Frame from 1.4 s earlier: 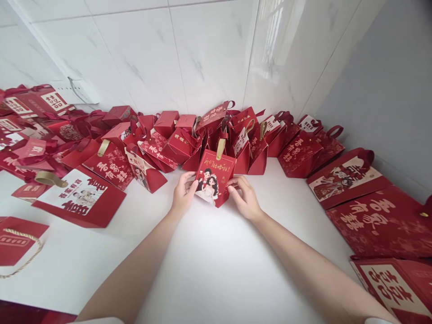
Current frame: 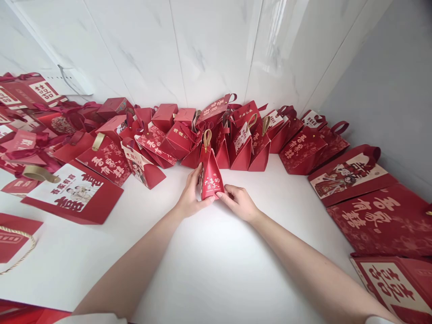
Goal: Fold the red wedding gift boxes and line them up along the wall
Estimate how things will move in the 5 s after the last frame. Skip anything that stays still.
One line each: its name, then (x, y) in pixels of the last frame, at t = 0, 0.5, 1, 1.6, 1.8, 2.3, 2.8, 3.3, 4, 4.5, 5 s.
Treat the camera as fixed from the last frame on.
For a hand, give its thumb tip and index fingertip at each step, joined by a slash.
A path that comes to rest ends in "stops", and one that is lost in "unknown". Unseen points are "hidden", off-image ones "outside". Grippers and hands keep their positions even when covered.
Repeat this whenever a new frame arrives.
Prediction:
red gift box with cartoon bride and groom: (211, 176) (216, 173) (221, 176) (218, 175) (212, 178) (215, 177) (215, 175) (213, 174) (213, 177) (215, 180) (214, 181)
left hand: (215, 199)/(200, 164) (213, 197)/(207, 167) (217, 200)/(213, 170) (199, 179)/(210, 178) (195, 176)/(194, 175) (202, 181)/(204, 179) (202, 179)/(205, 179) (198, 175)/(205, 176) (197, 175)/(205, 176) (201, 181)/(209, 181) (205, 184)/(206, 179)
right hand: (218, 193)/(229, 200) (225, 192)/(227, 200) (226, 190)/(228, 199) (230, 183)/(226, 183) (227, 185)/(232, 192) (229, 183)/(231, 183) (231, 179)/(233, 182) (225, 187)/(232, 190) (233, 177)/(233, 187) (229, 181)/(223, 182) (230, 181)/(224, 180)

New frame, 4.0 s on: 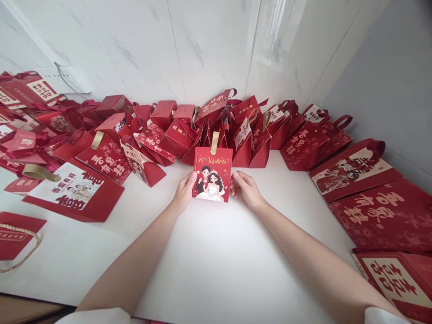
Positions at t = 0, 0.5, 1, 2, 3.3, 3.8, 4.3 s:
red gift box with cartoon bride and groom: (213, 175) (215, 177) (213, 179) (210, 183) (217, 178) (227, 176) (224, 184)
left hand: (196, 172)/(205, 173) (200, 179)/(208, 179) (204, 182)/(205, 176) (206, 187)/(210, 168) (213, 192)/(219, 175) (214, 212)/(197, 163) (195, 197)/(198, 164)
right hand: (233, 174)/(233, 184) (228, 178)/(223, 179) (229, 178)/(224, 177) (225, 184)/(219, 184) (228, 181)/(221, 177) (236, 179)/(234, 175) (236, 182)/(232, 190)

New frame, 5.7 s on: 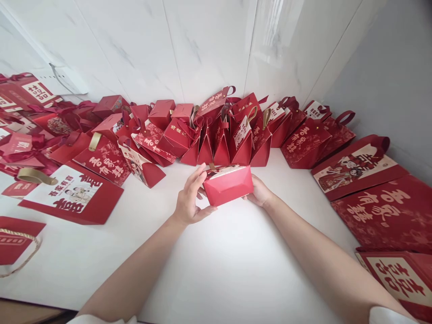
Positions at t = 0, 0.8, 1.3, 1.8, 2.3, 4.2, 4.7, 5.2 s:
red gift box with cartoon bride and groom: (227, 184) (228, 186) (228, 184) (228, 184) (227, 184) (204, 193) (199, 205) (194, 218)
left hand: (217, 211)/(202, 174) (222, 211)/(206, 178) (223, 210)/(205, 178) (223, 210)/(207, 177) (222, 210)/(207, 178) (203, 184)/(200, 165) unknown
right hand: (238, 178)/(234, 184) (236, 182)/(230, 183) (236, 180)/(236, 187) (236, 180)/(233, 187) (235, 180)/(233, 187) (217, 205)/(216, 174) (224, 193)/(230, 172) (231, 177)/(230, 176)

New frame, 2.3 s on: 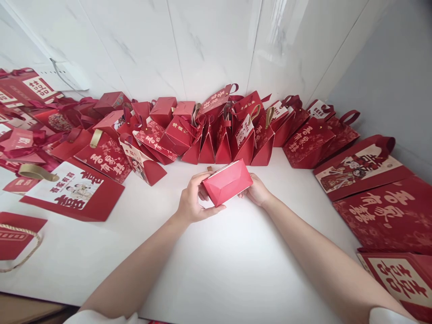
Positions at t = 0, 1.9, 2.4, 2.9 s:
red gift box with cartoon bride and groom: (227, 183) (205, 191) (200, 203) (195, 216)
left hand: (223, 208)/(209, 176) (204, 183)/(202, 163) unknown
right hand: (236, 179)/(234, 185) (219, 203)/(217, 173) (225, 192)/(232, 170) (233, 176)/(232, 175)

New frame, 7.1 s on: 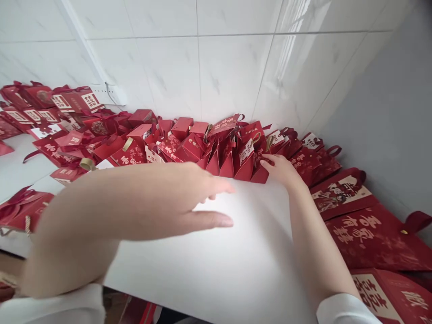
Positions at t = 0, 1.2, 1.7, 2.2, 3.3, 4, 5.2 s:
red floral gift box with gold characters and gold loop: (261, 168) (235, 189) (225, 195) (226, 190) (234, 193) (235, 196) (232, 193)
left hand: (214, 213)/(221, 196) (233, 179)/(233, 178) (223, 173)/(225, 176) (231, 174)/(228, 177) (234, 178)/(222, 177) (235, 181)/(233, 186) (236, 178)/(225, 180)
right hand: (264, 160)/(264, 157) (259, 182)/(256, 185) unknown

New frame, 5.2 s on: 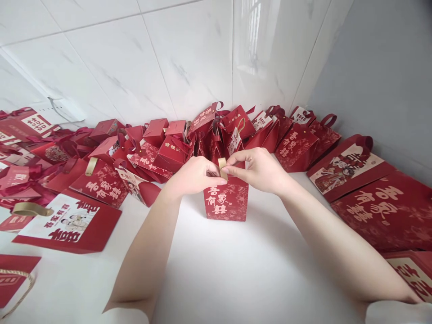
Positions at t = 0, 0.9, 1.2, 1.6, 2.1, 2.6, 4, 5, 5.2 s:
red floral gift box with gold characters and gold loop: (226, 198) (229, 181) (228, 180) (225, 184) (228, 188) (223, 186) (218, 186) (207, 183) (208, 182)
left hand: (226, 181)/(214, 187) (218, 193)/(218, 184) (219, 189)/(219, 181) (213, 194)/(219, 188) (212, 199)/(220, 195) (206, 195)/(214, 193) (203, 193)/(206, 198) (194, 186)/(198, 181) (196, 190)/(199, 181)
right hand: (227, 168)/(227, 173) (241, 185)/(232, 176) (240, 192)/(229, 178) (238, 188)/(245, 178) (241, 189)/(235, 188) (238, 197)/(234, 191) (233, 196)/(235, 197) (224, 185)/(227, 194) (225, 184)/(227, 190)

